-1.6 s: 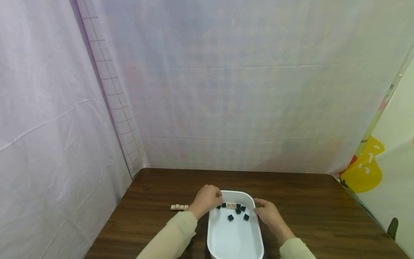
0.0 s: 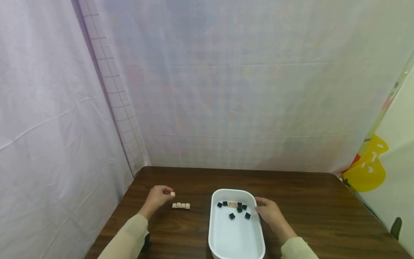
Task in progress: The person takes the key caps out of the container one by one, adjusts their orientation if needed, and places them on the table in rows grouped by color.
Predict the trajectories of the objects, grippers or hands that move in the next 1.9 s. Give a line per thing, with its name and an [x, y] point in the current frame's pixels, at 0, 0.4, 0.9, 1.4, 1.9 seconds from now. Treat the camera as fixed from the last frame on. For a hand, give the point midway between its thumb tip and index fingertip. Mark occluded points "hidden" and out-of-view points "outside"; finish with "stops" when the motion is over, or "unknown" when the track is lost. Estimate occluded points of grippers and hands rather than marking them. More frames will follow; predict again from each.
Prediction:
pale pink key cap: [173, 194] [168, 202] [169, 206] stops
left hand: [180, 193] [174, 201] [174, 205] [177, 204] [188, 195]

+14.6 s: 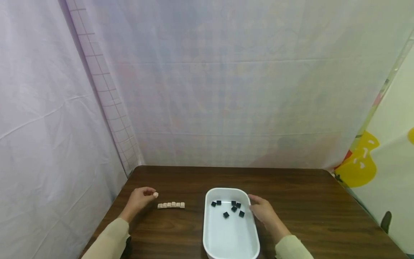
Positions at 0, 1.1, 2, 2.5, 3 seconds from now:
pale pink key cap: [156, 194] [156, 206] [155, 205] [155, 207] hidden
left hand: [164, 192] [163, 204] [167, 204] [174, 193] [198, 185]

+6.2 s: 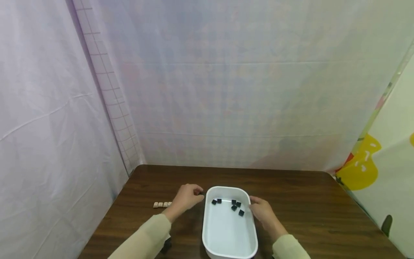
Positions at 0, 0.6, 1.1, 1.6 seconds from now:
black key cap: [201, 193] [183, 211] [182, 219] [183, 218]
left hand: [209, 192] [191, 211] [188, 219] [188, 218]

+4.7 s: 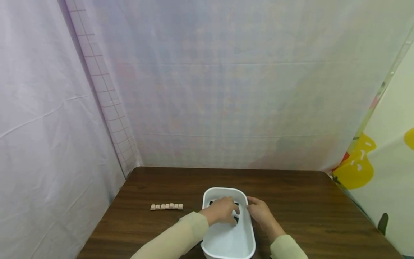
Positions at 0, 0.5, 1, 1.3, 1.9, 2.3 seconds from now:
black key cap: [236, 219] [234, 217] [229, 208] [222, 203] [194, 197] [178, 204]
left hand: [242, 217] [241, 217] [237, 208] [229, 202] [204, 196] [187, 204]

